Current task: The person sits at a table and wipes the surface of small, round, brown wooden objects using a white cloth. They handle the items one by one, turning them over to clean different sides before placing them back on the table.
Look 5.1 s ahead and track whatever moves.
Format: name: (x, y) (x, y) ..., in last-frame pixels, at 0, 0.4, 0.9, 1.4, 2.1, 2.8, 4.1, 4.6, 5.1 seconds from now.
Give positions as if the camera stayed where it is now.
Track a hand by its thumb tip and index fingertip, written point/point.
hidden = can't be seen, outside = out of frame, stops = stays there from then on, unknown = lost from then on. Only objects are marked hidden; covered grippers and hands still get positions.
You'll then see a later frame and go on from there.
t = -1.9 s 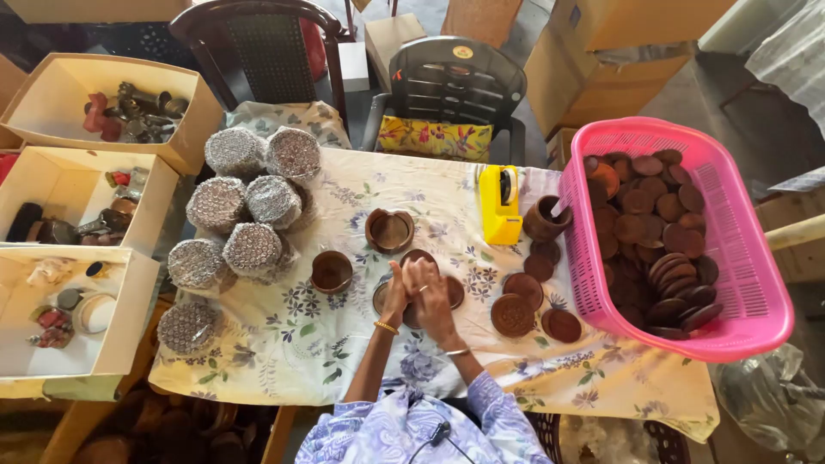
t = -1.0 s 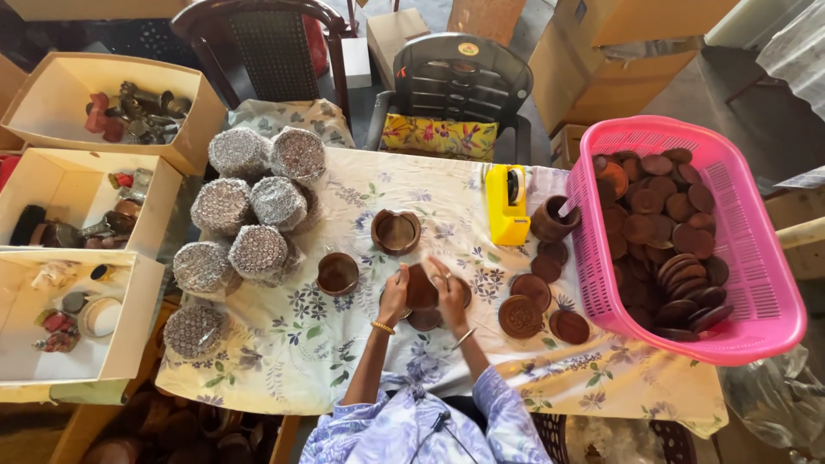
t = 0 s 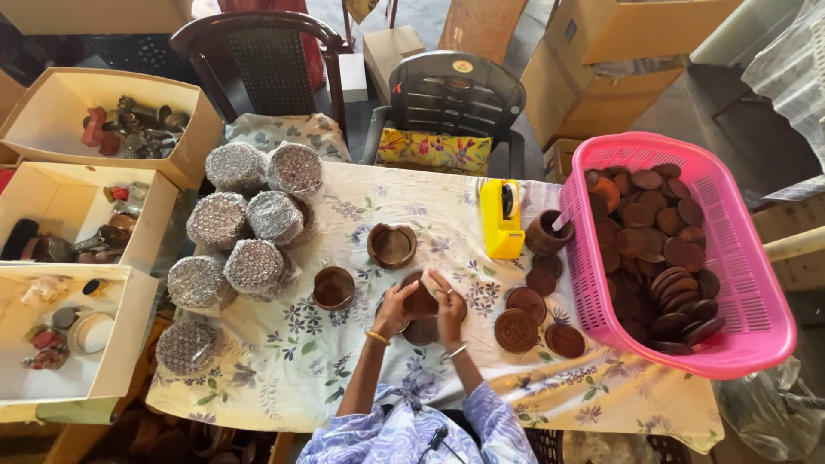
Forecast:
white cloth: (436, 281) (434, 279) (434, 281) (434, 270) (424, 272) (417, 276) (442, 280) (427, 284) (429, 285)
round brown wooden coaster: (419, 293) (420, 295) (425, 297) (419, 281) (415, 271) (416, 270) (421, 284) (422, 301) (438, 314)
left hand: (413, 281)/(423, 285) (405, 281)/(418, 290) (411, 278)/(419, 291) (406, 272)/(415, 270) (405, 269)/(424, 264) (387, 277)/(416, 274) (402, 270)/(414, 285) (407, 274)/(418, 290) (427, 283)/(436, 283)
right hand: (438, 290)/(432, 272) (439, 288)/(435, 274) (445, 283)/(435, 275) (434, 284)/(438, 263) (415, 287)/(418, 265) (420, 290)/(421, 265) (441, 283)/(448, 261) (429, 283)/(418, 273) (436, 291)/(421, 280)

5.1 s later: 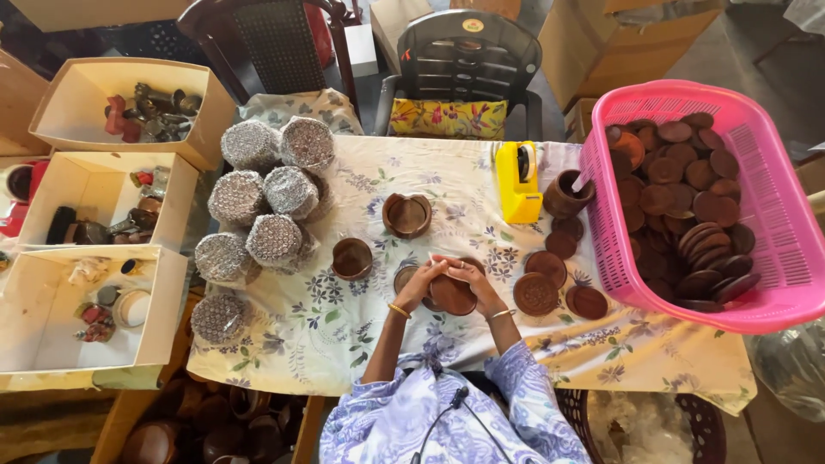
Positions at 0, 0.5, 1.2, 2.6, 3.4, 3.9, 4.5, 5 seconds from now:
white cloth: (442, 263) (440, 268) (438, 241) (407, 264) (416, 255) (420, 251) (427, 258) (433, 256)
round brown wooden coaster: (452, 293) (437, 290) hidden (442, 261) (442, 261) (427, 252) (434, 262) (436, 267)
left hand: (441, 261)/(450, 262) (427, 267)/(430, 279) (420, 253)/(444, 243) (430, 264)/(430, 248) (395, 248)/(434, 246) (379, 249)/(426, 239) (409, 245)/(438, 247) (422, 249)/(441, 249)
right hand: (450, 269)/(434, 258) (445, 270)/(429, 262) (430, 258)/(433, 232) (407, 276)/(394, 257) (417, 268)/(409, 247) (419, 271)/(416, 242) (430, 263)/(426, 241) (428, 270)/(430, 245)

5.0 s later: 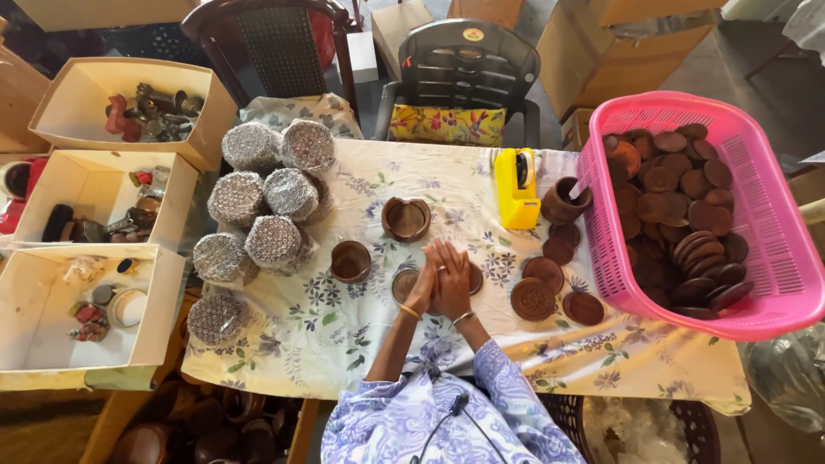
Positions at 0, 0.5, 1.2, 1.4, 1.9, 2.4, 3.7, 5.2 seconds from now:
white cloth: (436, 256) (442, 254) (446, 274) (455, 277) (446, 268) (448, 267) (431, 261) (432, 309)
round brown wooden coaster: (438, 268) (440, 274) (442, 255) (446, 269) (436, 259) (441, 290) (437, 262) (397, 217)
left hand: (425, 250)/(444, 250) (416, 244)/(447, 245) (429, 246)/(435, 243) (440, 254)/(447, 256) (419, 250)/(428, 250) (433, 263)/(446, 266) (424, 250)/(455, 246) (401, 240)/(406, 237)
right hand: (431, 270)/(433, 245) (440, 256)/(441, 244) (464, 259)/(455, 260) (469, 256)/(461, 259) (448, 254)/(455, 240) (444, 266)/(435, 264) (436, 253)/(439, 227) (434, 290)/(434, 292)

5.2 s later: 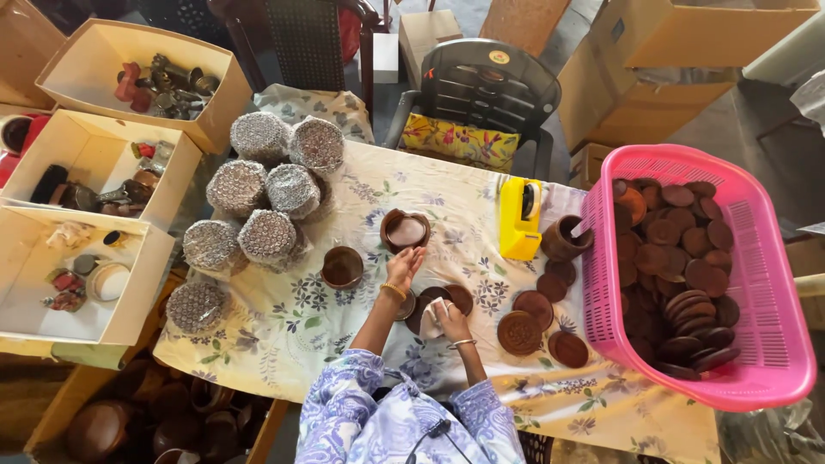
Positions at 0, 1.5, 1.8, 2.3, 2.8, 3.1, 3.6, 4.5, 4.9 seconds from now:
white cloth: (433, 320) (470, 299) (468, 293) (431, 282) (442, 272) (456, 270) (449, 281) (449, 271) (435, 283)
round brown wooden coaster: (434, 300) (434, 300) (454, 287) (449, 282) (443, 284) (444, 284) (454, 282) (447, 286) (438, 269)
left hand: (411, 246)/(416, 244) (440, 301)/(420, 270) (428, 276)/(426, 264) (411, 266)/(449, 272) (404, 262)/(448, 259) (413, 262)/(445, 260) (421, 262)/(449, 269) (419, 270)/(445, 264) (396, 267)/(426, 259)
right hand: (437, 301)/(437, 302) (466, 291)/(473, 285) (467, 283)/(477, 275) (428, 292)/(431, 268) (437, 279)/(441, 257) (445, 280)/(447, 267) (439, 287)/(440, 273) (430, 291)/(445, 262) (431, 294)/(433, 270)

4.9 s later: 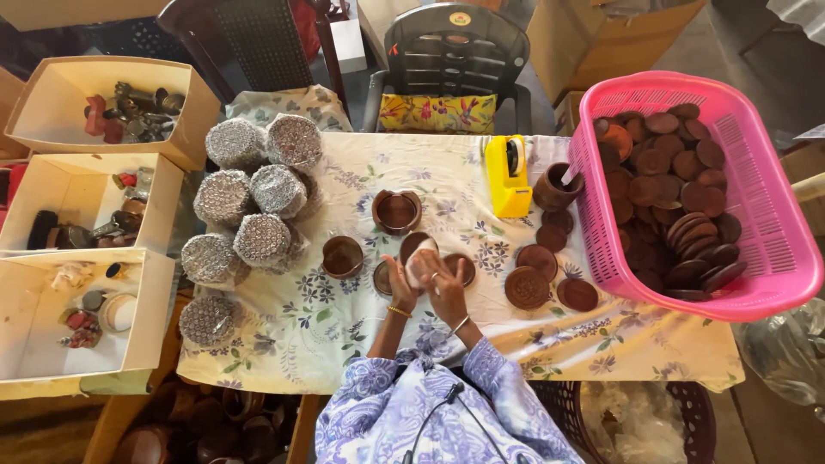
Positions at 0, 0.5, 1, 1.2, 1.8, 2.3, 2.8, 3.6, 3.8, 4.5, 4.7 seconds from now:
white cloth: (421, 266) (421, 261) (432, 258) (421, 262) (431, 247) (438, 244) (438, 243) (427, 260) (423, 255) (446, 242) (433, 253)
round brown wooden coaster: (418, 250) (419, 250) (417, 248) (417, 245) (438, 259) (438, 263) (433, 255) (425, 242) (437, 245) (440, 246) (446, 249)
left hand: (382, 256)/(411, 243) (391, 253)/(426, 247) (398, 246)/(417, 246) (398, 247)/(424, 247) (415, 248)/(433, 263) (425, 253)/(435, 264) (428, 254)/(435, 256) (396, 245)/(417, 248) (393, 250)/(428, 246) (398, 251)/(437, 245) (404, 252)/(433, 250)
right hand: (420, 276)/(418, 253) (414, 282)/(413, 255) (426, 273)/(422, 252) (419, 279)/(416, 255) (427, 268)/(426, 244) (432, 264)/(437, 238) (429, 265)/(438, 235) (426, 282)/(417, 270) (417, 280)/(411, 262) (434, 259)/(439, 232) (422, 270)/(428, 241)

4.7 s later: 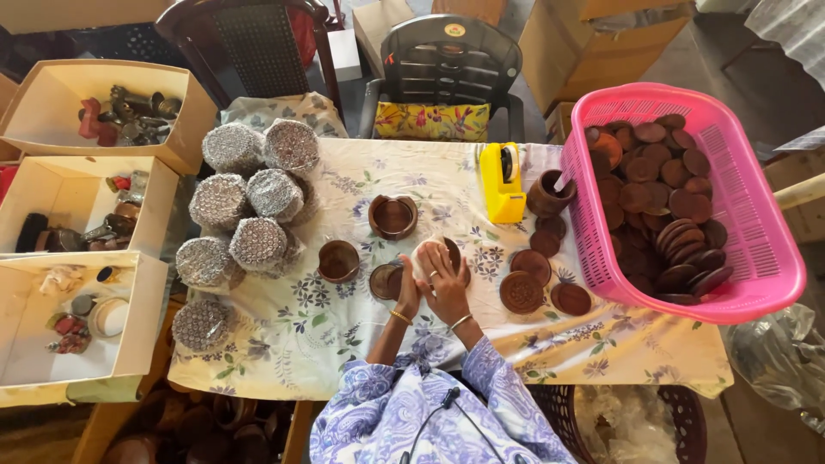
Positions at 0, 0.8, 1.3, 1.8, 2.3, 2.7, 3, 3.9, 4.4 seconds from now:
white cloth: (429, 258) (448, 258) (427, 266) (432, 260) (438, 257) (437, 261) (444, 264) (436, 266) (436, 264)
round brown wooden coaster: (442, 255) (438, 272) (434, 270) (431, 268) (427, 266) (429, 260) (430, 256) (426, 270) (425, 261)
left hand: (401, 258)/(429, 256) (443, 283)/(440, 265) (428, 276)/(431, 270) (428, 274)/(428, 266) (429, 269)/(427, 257) (433, 278)/(432, 276) (429, 263)/(423, 251) (425, 272)/(430, 266) (420, 265)/(425, 265)
right hand: (419, 275)/(425, 246) (454, 258)/(450, 242) (434, 262)/(433, 248) (441, 269)/(437, 243) (440, 265)/(444, 240) (434, 268)/(437, 249) (443, 269)/(451, 257) (444, 264)/(441, 247) (429, 270)/(442, 248)

